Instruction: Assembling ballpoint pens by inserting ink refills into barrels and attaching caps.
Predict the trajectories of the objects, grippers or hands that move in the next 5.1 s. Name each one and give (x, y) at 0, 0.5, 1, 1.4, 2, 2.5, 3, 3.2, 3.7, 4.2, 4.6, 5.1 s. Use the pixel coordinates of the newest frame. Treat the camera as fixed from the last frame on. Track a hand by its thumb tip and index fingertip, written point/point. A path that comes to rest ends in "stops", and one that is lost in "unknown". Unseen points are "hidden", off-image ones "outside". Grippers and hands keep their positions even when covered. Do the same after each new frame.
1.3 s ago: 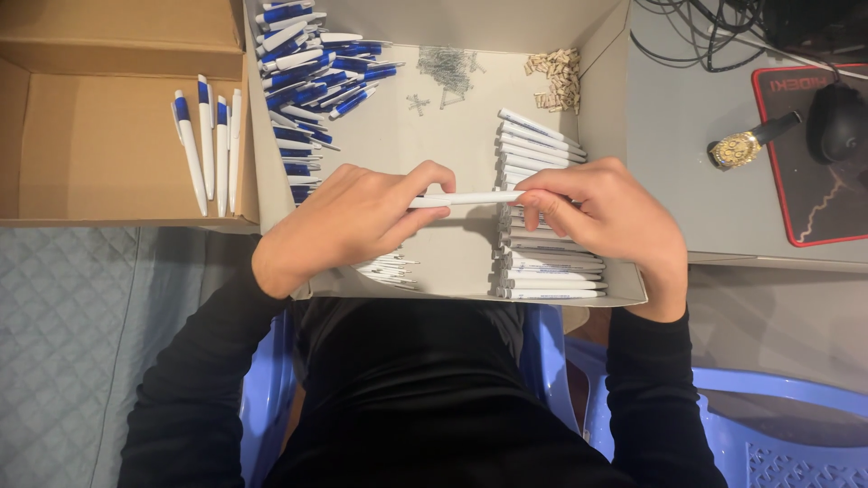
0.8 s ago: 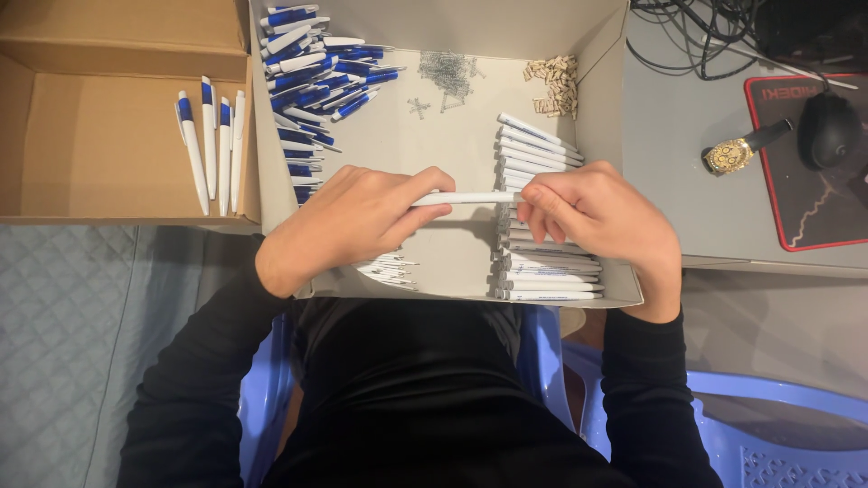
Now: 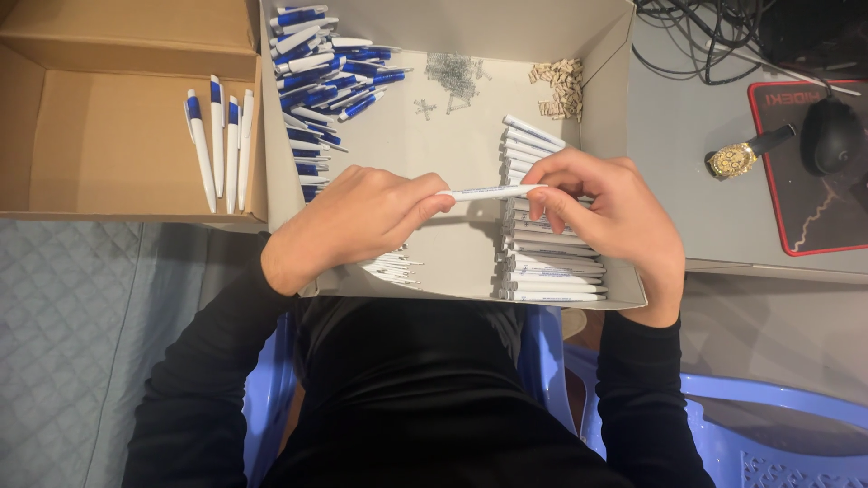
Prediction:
white and blue ballpoint pen: (469, 194) (470, 202) (471, 204) (474, 204) (472, 200) (470, 204) stops
left hand: (445, 198)/(419, 215) (446, 205)/(432, 217) (449, 209)/(436, 216) (454, 219)/(443, 215) (445, 209)/(439, 210) (446, 206)/(428, 219) (448, 211)/(429, 223) (448, 214)/(432, 223) (450, 231)/(448, 211) (449, 219)/(453, 203) (448, 217)/(450, 210) (449, 215)/(438, 219)
right hand: (540, 194)/(526, 190) (539, 193)/(525, 205) (540, 188)/(533, 218) (541, 186)/(548, 229) (540, 204)/(517, 194) (534, 206)/(515, 201) (537, 204)/(518, 215) (536, 201)/(522, 220) (531, 199)/(544, 239) (535, 197)/(547, 244) (526, 225)/(515, 211) (527, 217)/(510, 222)

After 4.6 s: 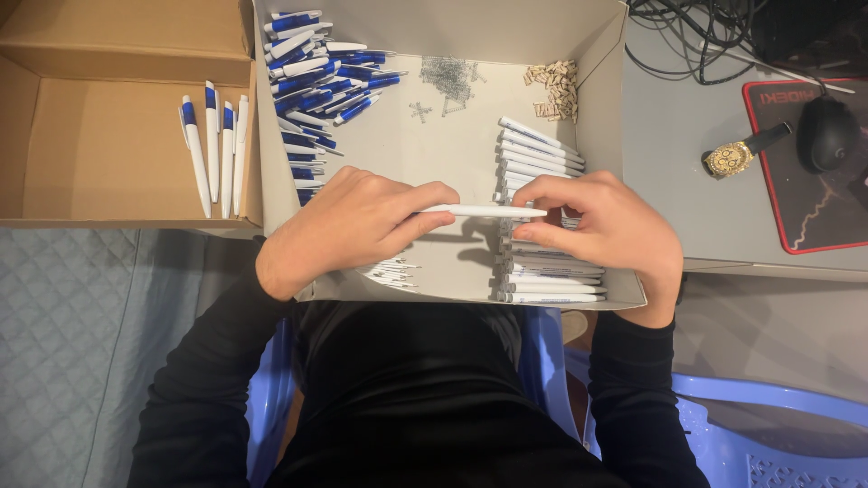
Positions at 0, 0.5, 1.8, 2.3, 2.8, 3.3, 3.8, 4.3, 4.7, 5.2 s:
left hand: (445, 218)/(448, 212) (446, 216)/(436, 221) (444, 225)/(451, 204) (444, 225)/(451, 205) (447, 228)/(462, 211) (447, 230)/(465, 204) (446, 234)/(450, 212) (447, 224)/(451, 218) (444, 227)/(451, 216) (436, 224)/(453, 202)
right hand: (524, 226)/(512, 212) (524, 218)/(508, 223) (526, 203)/(536, 247) (523, 224)/(508, 205) (528, 215)/(514, 215) (524, 213)/(525, 239) (521, 213)/(539, 248) (521, 212)/(534, 247) (518, 225)/(532, 244) (518, 223)/(535, 244)

